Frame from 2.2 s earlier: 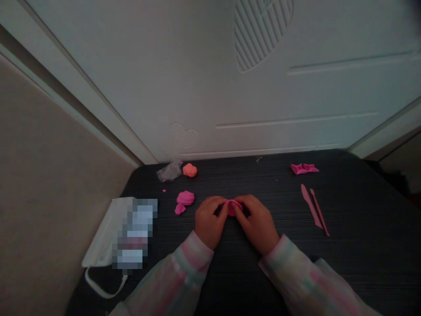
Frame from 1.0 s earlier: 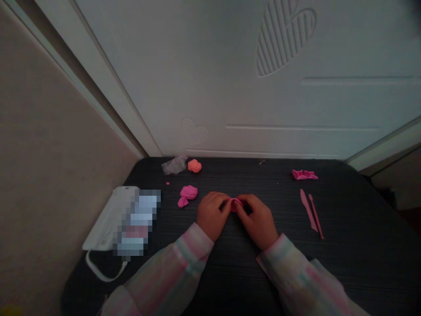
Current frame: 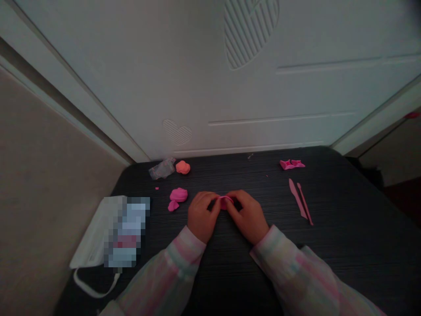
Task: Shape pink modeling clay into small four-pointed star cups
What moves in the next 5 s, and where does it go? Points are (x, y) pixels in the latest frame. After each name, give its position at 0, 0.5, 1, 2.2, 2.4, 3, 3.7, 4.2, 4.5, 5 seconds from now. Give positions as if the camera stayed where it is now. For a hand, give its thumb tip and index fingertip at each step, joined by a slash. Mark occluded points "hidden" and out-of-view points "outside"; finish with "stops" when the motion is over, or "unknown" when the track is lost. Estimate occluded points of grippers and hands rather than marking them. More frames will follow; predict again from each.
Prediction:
left hand: (220, 199)/(220, 200) (222, 200)/(217, 191) (220, 200)/(221, 199) (221, 200)/(221, 197) (223, 200)/(222, 195) (224, 203)/(224, 208) (222, 201)/(227, 198) (222, 201)/(226, 198) (222, 201)/(225, 199) (221, 201)/(223, 200)
right hand: (227, 201)/(225, 201) (228, 200)/(226, 198) (228, 199)/(228, 201) (227, 201)/(223, 201) (228, 201)/(225, 200) (226, 201)/(227, 209) (225, 201)/(225, 209) (225, 202)/(226, 211) (225, 202)/(225, 206) (226, 201)/(224, 202)

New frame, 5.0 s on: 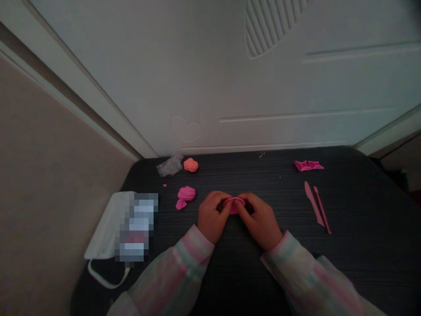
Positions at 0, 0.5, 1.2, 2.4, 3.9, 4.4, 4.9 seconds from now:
flattened pink clay disc: (234, 205) (233, 206) (234, 203) (238, 202) (229, 211) stops
left hand: (231, 203)/(233, 202) (229, 202)/(230, 196) (230, 203)/(233, 197) (235, 207)/(236, 196) (223, 190)/(230, 204) (220, 189)/(231, 203) (217, 188)/(229, 198)
right hand: (237, 203)/(234, 204) (236, 204)/(233, 204) (237, 204)/(234, 203) (239, 203)/(235, 202) (223, 210)/(225, 206) (224, 213)/(227, 206) (224, 212)/(224, 202)

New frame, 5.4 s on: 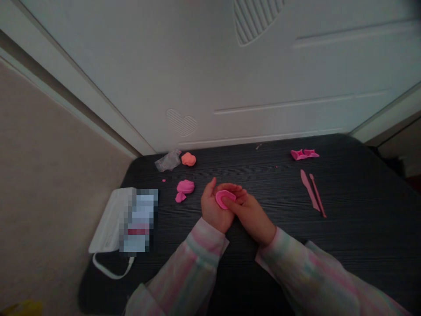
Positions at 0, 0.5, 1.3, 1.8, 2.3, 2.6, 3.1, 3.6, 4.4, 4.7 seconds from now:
flattened pink clay disc: (226, 198) (234, 192) (225, 199) (226, 201) (224, 200) (222, 201) (226, 200) (217, 194) (218, 197) (224, 202)
left hand: (216, 180)/(230, 187) (227, 183)/(236, 181) (217, 179)/(230, 180) (220, 180)/(235, 188) (215, 179)/(230, 188) (213, 178)/(228, 188) (213, 178)/(226, 183) (209, 177)/(220, 178) (213, 178)/(221, 182) (217, 181)/(227, 187)
right hand: (221, 198)/(221, 200) (233, 191)/(234, 178) (232, 193)/(232, 194) (226, 201)/(223, 191) (223, 201)/(222, 191) (219, 202)/(219, 197) (222, 200)/(223, 192) (231, 195)/(236, 183) (228, 194)/(240, 191) (221, 201)/(222, 192)

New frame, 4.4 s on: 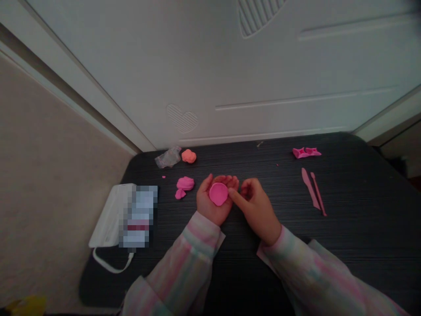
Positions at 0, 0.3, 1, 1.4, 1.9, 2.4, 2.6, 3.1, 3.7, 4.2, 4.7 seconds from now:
flattened pink clay disc: (218, 194) (224, 199) (224, 199) (226, 200) (225, 199) (223, 198) (223, 199) (223, 198) (223, 193) (226, 197) (231, 194)
left hand: (214, 175)/(221, 179) (217, 178)/(227, 184) (221, 178)/(227, 190) (225, 181)/(231, 192) (225, 183)/(233, 187) (222, 182)/(228, 188) (222, 182)/(229, 188) (222, 180)/(229, 186) (224, 179)/(232, 185) (229, 183)/(237, 191) (231, 181)/(241, 181)
right hand: (228, 191)/(240, 188) (221, 198)/(222, 189) (222, 196)/(223, 193) (222, 194)/(223, 195) (221, 198)/(221, 193) (221, 198)/(221, 190) (220, 199)/(220, 194) (222, 197)/(224, 187) (225, 197)/(228, 182) (228, 195)/(225, 188) (233, 196)/(237, 174)

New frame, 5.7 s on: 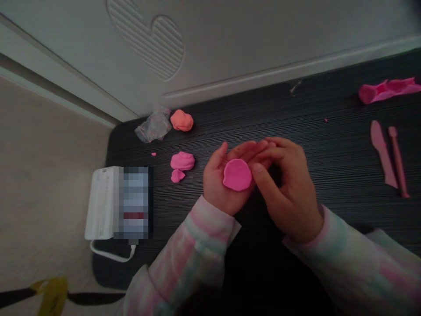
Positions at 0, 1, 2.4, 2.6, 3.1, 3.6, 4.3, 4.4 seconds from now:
flattened pink clay disc: (237, 175) (238, 185) (235, 183) (234, 185) (236, 183) (238, 188) (244, 178) (246, 176)
left hand: (227, 143)/(253, 146) (230, 147)/(263, 161) (225, 147)/(257, 154) (226, 147)/(258, 157) (235, 150)/(255, 166) (239, 152)/(271, 171) (235, 148)/(265, 150) (233, 147)/(261, 145)
right hand: (253, 170)/(256, 159) (236, 182)/(235, 166) (236, 180)/(232, 163) (231, 182)/(225, 172) (231, 182)/(226, 172) (236, 184)/(231, 179) (250, 176)/(265, 136) (251, 174)/(251, 150)

